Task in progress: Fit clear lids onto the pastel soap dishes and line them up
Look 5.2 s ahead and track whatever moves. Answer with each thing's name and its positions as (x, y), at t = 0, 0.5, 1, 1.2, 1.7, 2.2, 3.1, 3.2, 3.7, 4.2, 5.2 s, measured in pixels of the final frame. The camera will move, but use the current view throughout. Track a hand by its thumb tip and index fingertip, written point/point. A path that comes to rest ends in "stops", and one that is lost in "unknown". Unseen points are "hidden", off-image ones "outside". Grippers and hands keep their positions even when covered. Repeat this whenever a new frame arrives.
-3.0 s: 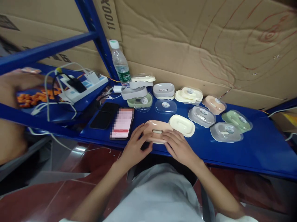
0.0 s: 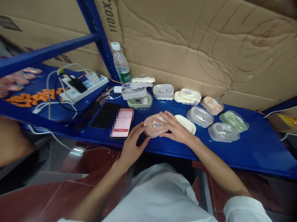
peach soap dish: (156, 126) (263, 146) (254, 145) (250, 144) stops
clear oval lid: (157, 123) (269, 145) (258, 143) (253, 142) stops
cream soap dish base: (187, 123) (187, 126) (164, 131) (159, 128) (152, 127) hidden hidden hidden hidden hidden hidden
grey slotted soap dish: (163, 91) (163, 91) (163, 91) (163, 91) (166, 94) (157, 128) (159, 130) (159, 131) (159, 131) (164, 133) (217, 105)
clear oval lid: (142, 102) (142, 102) (142, 102) (142, 102) (142, 102) (142, 102) (160, 104) (161, 105) (161, 128) (166, 130) (219, 102)
left hand: (148, 137)/(147, 127) (174, 143)/(180, 129) (152, 137)/(155, 135) (151, 137)/(153, 135) (150, 139)/(152, 127) (151, 138)/(154, 131) (151, 139)/(155, 134) (151, 139)/(155, 133) (151, 139)/(152, 125) (152, 139)/(151, 124) (150, 136)/(152, 132)
right hand: (161, 135)/(155, 120) (249, 150)/(277, 142) unknown

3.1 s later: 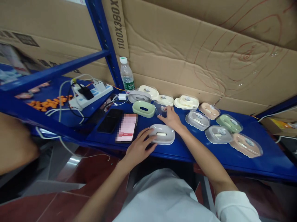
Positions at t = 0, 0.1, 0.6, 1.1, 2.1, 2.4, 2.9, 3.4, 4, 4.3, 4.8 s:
grey slotted soap dish: (162, 134) (162, 134) (162, 134) (167, 136) (214, 110) (213, 108) stops
clear oval lid: (161, 109) (163, 111) (163, 132) (168, 133) (215, 108) stops
green slotted soap dish: (144, 109) (144, 109) (144, 109) (144, 109) (144, 109) (144, 109) (144, 109) (144, 108) (161, 124) stops
clear oval lid: (188, 99) (188, 99) (188, 99) (188, 99) (188, 99) (188, 99) (188, 100) (175, 126) (190, 132) (191, 133) (195, 132)
grey slotted soap dish: (139, 97) (139, 97) (139, 97) (139, 97) (139, 97) (139, 97) (139, 97) (139, 97) (139, 97) (146, 100) (164, 112)
left hand: (154, 142)/(158, 137) (154, 143)/(158, 136) (154, 142)/(155, 129) (155, 143)/(154, 128) (153, 140)/(155, 135) (153, 140)/(155, 136) (153, 140)/(155, 137) (153, 124)/(157, 116) (156, 119)/(161, 112) (144, 100)/(147, 95) (160, 116)/(165, 111)
right hand: (159, 117)/(164, 111) (163, 119)/(166, 111) (170, 144)/(164, 133) (173, 147)/(170, 135) (217, 116)/(219, 108) (215, 112)/(219, 104) (187, 105)/(188, 95) (178, 137)/(176, 124) (181, 141)/(180, 130) (180, 142)/(179, 130) (177, 142)/(175, 130)

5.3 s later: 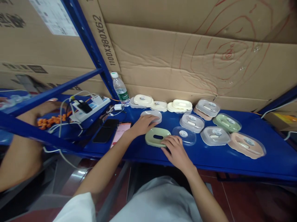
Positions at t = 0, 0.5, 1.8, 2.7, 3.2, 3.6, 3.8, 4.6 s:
green slotted soap dish: (158, 137) (159, 135) (159, 137) (156, 139) (160, 141) (157, 141) (158, 141) (200, 120)
clear oval lid: (184, 136) (184, 136) (184, 136) (180, 135) (165, 136) (156, 137) (156, 138) (201, 117)
cream soap dish base: (182, 105) (182, 105) (162, 145) (159, 148) hidden hidden hidden hidden
left hand: (156, 123)/(158, 119) (157, 146)/(159, 138) (159, 147)/(161, 143) (150, 151)/(151, 144) (154, 151)/(151, 132) (154, 151)/(152, 132) (154, 151)/(152, 133) (152, 147)/(154, 136)
right hand: (163, 148)/(159, 144) (172, 137)/(167, 130) (178, 149)/(173, 139) (176, 142)/(173, 134) (175, 145)/(171, 135) (162, 148)/(156, 138) (161, 149)/(156, 139) (200, 130)/(204, 119)

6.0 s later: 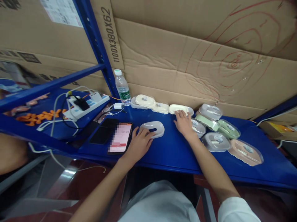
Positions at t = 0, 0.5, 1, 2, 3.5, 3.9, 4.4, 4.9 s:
cream soap dish base: (179, 109) (165, 121) (159, 136) hidden hidden hidden hidden hidden
grey slotted soap dish: (152, 129) (146, 128) (153, 131) (158, 131) (152, 133) stops
clear oval lid: (161, 107) (161, 107) (161, 107) (161, 107) (156, 125) (154, 130) stops
left hand: (150, 138)/(155, 133) (146, 138)/(150, 132) (151, 141)/(154, 134) (154, 144)/(154, 136) (151, 142)/(142, 124) (151, 142)/(144, 124) (151, 142)/(148, 127) (151, 141)/(148, 129)
right hand: (176, 120)/(175, 113) (164, 129)/(161, 128) (165, 126)/(162, 121) (169, 118)/(169, 109) (168, 129)/(162, 122) (163, 138)/(156, 129) (161, 140)/(157, 130) (162, 139)/(156, 132)

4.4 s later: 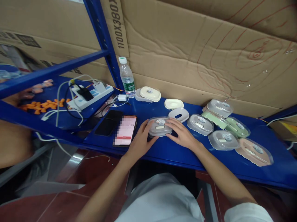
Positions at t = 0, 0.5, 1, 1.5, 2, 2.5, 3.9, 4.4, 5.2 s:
grey slotted soap dish: (160, 128) (159, 128) (160, 128) (162, 128) (176, 108) (190, 103) (189, 107) stops
clear oval lid: (161, 124) (160, 124) (161, 124) (163, 125) (179, 105) (191, 101) (190, 105) stops
cream soap dish base: (174, 104) (174, 104) (174, 104) (174, 104) (174, 103) (174, 103) (174, 132) (175, 130) hidden
grey slotted soap dish: (179, 115) (179, 115) (179, 115) (179, 115) (179, 115) (179, 115) (166, 123) (169, 121) (161, 125)
left hand: (156, 136)/(153, 121) (156, 135)/(153, 123) (157, 135)/(153, 123) (157, 136)/(155, 123) (170, 126)/(166, 107) (184, 121)/(177, 108) (165, 131)/(164, 123) (164, 131)/(165, 124) (160, 133)/(159, 129)
right hand: (167, 135)/(163, 124) (168, 134)/(162, 126) (168, 134)/(162, 125) (166, 137)/(162, 122) (180, 117)/(180, 102) (190, 109)/(190, 97) (173, 126)/(168, 118) (172, 128)/(172, 119) (153, 100)/(155, 87)

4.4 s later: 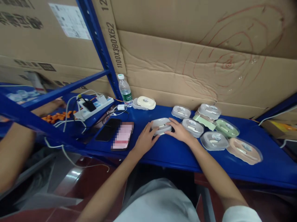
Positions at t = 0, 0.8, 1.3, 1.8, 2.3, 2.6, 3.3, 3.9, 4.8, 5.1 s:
grey slotted soap dish: (161, 126) (152, 130) (152, 129) (157, 132) (158, 134) (160, 132) (169, 124) (166, 117) stops
clear oval lid: (146, 101) (144, 102) (154, 118) (158, 130) (159, 130) (161, 129) (170, 121) (166, 115) stops
cream soap dish base: (146, 102) (145, 104) (154, 116) (154, 116) (154, 116) (154, 116) (148, 128) (156, 139) (158, 148) hidden
grey slotted soap dish: (136, 104) (136, 104) (136, 104) (136, 104) (136, 104) (136, 104) (136, 104) (136, 104) (154, 137) (153, 139)
left hand: (158, 136)/(158, 129) (154, 138)/(153, 134) (154, 139)/(147, 125) (156, 140)/(152, 124) (156, 138)/(153, 126) (158, 138)/(154, 126) (153, 141)/(150, 137) (151, 147)/(149, 145) (151, 149)/(149, 133) (153, 150)/(153, 139)
right hand: (165, 133)/(165, 125) (147, 108)/(149, 98) (161, 123)/(159, 113) (165, 138)/(159, 130) (166, 137)/(161, 129) (165, 137)/(162, 126) (171, 128)/(170, 120) (152, 117)/(149, 112) (163, 146)/(157, 139) (160, 145)/(155, 140)

